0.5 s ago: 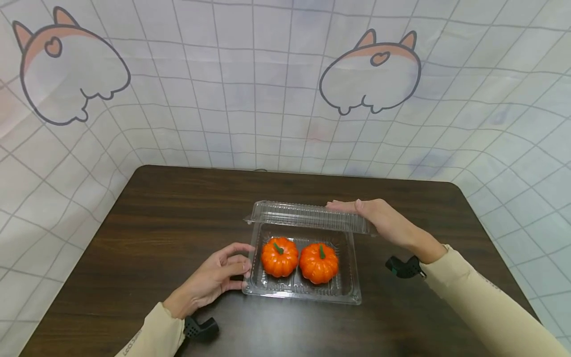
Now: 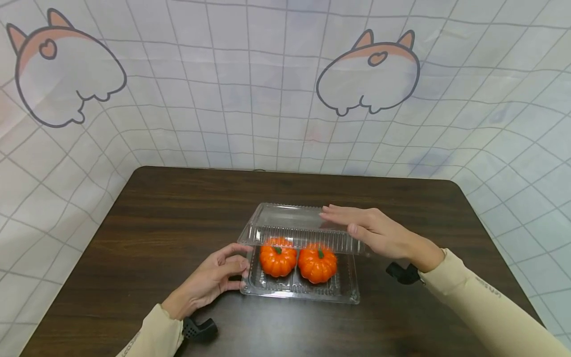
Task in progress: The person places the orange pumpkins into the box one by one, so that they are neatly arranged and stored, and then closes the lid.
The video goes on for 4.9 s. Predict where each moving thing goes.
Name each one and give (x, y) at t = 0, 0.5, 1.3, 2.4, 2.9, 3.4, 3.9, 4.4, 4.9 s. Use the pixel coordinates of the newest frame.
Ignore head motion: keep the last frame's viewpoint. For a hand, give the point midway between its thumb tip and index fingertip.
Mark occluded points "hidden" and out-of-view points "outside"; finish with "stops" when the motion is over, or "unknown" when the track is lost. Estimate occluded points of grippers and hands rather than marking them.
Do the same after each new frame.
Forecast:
left hand: (251, 253) (247, 246) (249, 254) (250, 274) (251, 282) stops
right hand: (331, 219) (327, 240) (324, 260) (324, 265) (342, 252) (351, 275) (349, 294) (350, 292) (348, 287)

